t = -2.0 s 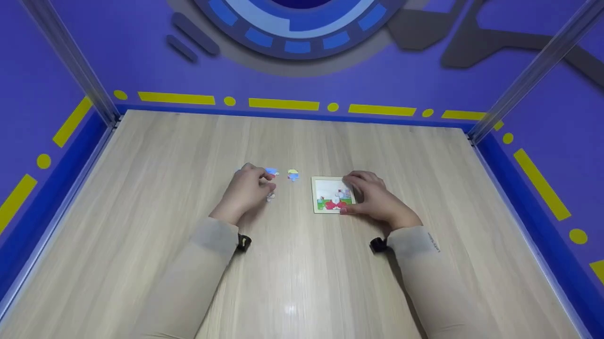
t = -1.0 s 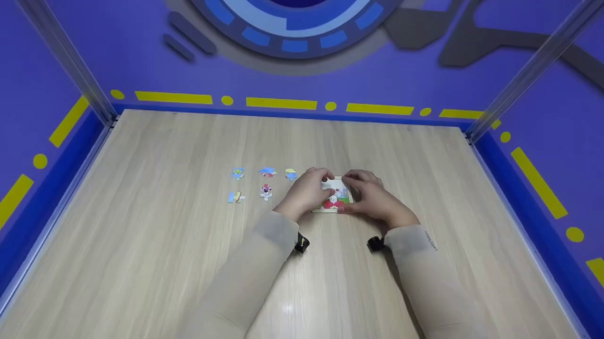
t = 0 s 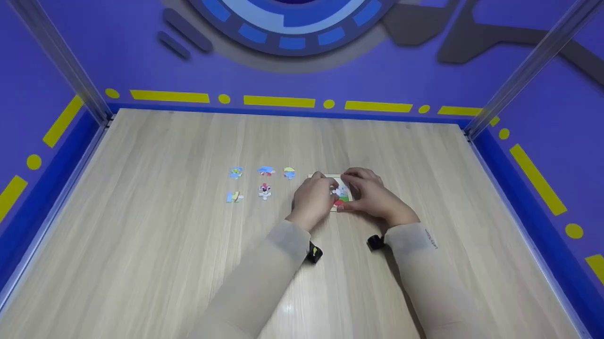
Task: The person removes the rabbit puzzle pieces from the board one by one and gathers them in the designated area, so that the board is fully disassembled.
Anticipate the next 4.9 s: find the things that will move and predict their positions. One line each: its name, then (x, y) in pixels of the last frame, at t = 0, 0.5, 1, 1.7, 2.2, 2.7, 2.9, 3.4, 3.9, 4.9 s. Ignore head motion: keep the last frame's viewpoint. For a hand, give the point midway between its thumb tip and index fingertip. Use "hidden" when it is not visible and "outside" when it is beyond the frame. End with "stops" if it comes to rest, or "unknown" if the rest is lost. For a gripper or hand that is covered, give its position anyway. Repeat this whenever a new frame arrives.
light blue and white puzzle piece: (341, 191) (341, 191) (341, 192) (341, 191) (341, 190) (334, 183) (323, 180) (294, 182) (287, 190) (283, 193)
left hand: (340, 195) (341, 195) (340, 197) (340, 194) (341, 194) (335, 187) (323, 184) (294, 186) (288, 194) (299, 193)

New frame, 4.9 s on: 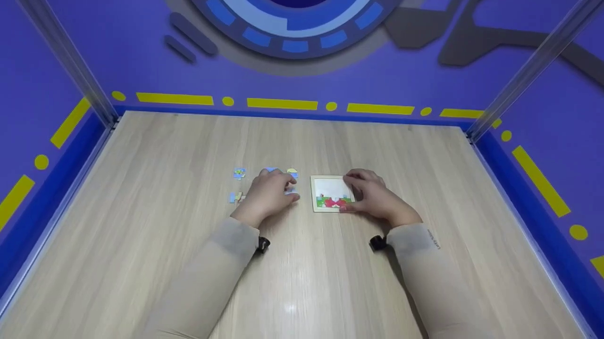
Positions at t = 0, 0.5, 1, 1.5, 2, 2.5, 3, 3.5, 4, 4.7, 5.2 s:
mostly green corner puzzle piece: (321, 202) (321, 202) (321, 202) (321, 202) (321, 202) (322, 202) (322, 201) (323, 200) (317, 197) (266, 206) (240, 217)
left hand: (301, 193) (327, 196) (328, 204) (328, 206) (328, 207) (327, 207) (328, 206) (329, 205) (322, 200) (273, 210) (246, 220)

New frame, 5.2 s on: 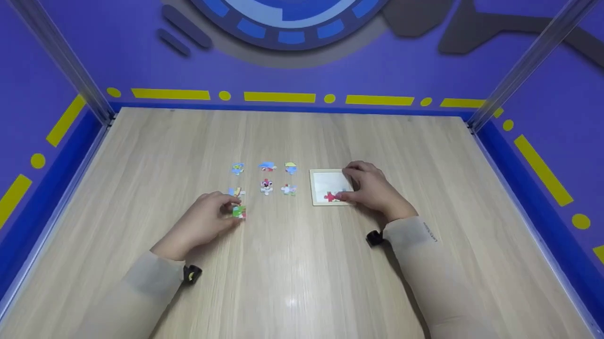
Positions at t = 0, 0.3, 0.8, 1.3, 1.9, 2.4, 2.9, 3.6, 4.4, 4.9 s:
left hand: (245, 216) (239, 219) (238, 220) (266, 211) (320, 201) (341, 194) (334, 199) stops

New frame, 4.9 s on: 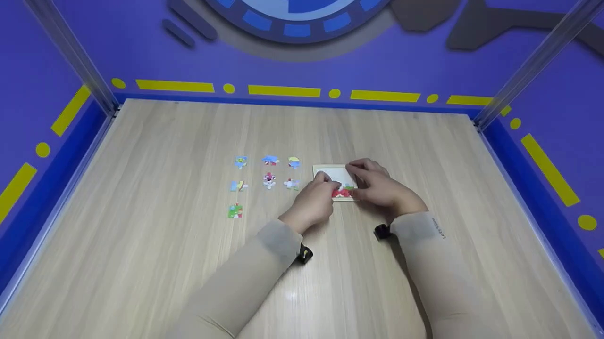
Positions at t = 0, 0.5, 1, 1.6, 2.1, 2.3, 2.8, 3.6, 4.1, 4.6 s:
red and white puzzle piece: (340, 192) (339, 192) (338, 192) (295, 198) (271, 203) stops
left hand: (338, 195) (342, 195) (340, 195) (299, 201) (271, 207) (270, 207) (270, 207) (326, 179) (352, 171) (352, 182)

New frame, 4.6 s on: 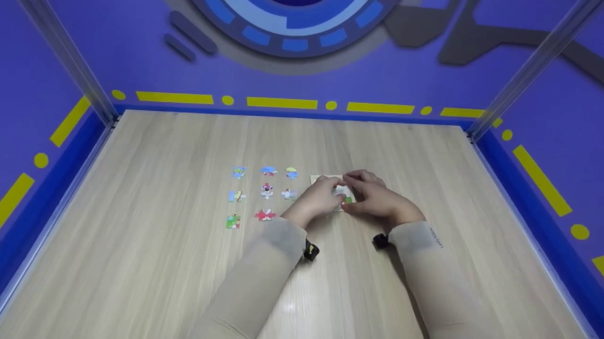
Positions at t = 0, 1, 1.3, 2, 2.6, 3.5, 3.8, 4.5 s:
green and red corner puzzle piece: (347, 200) (346, 200) (346, 198) (347, 198) (347, 198) (308, 203) (301, 209) (296, 213)
left hand: (349, 193) (349, 203) (348, 202) (347, 199) (346, 200) (308, 201) (302, 206) (295, 210)

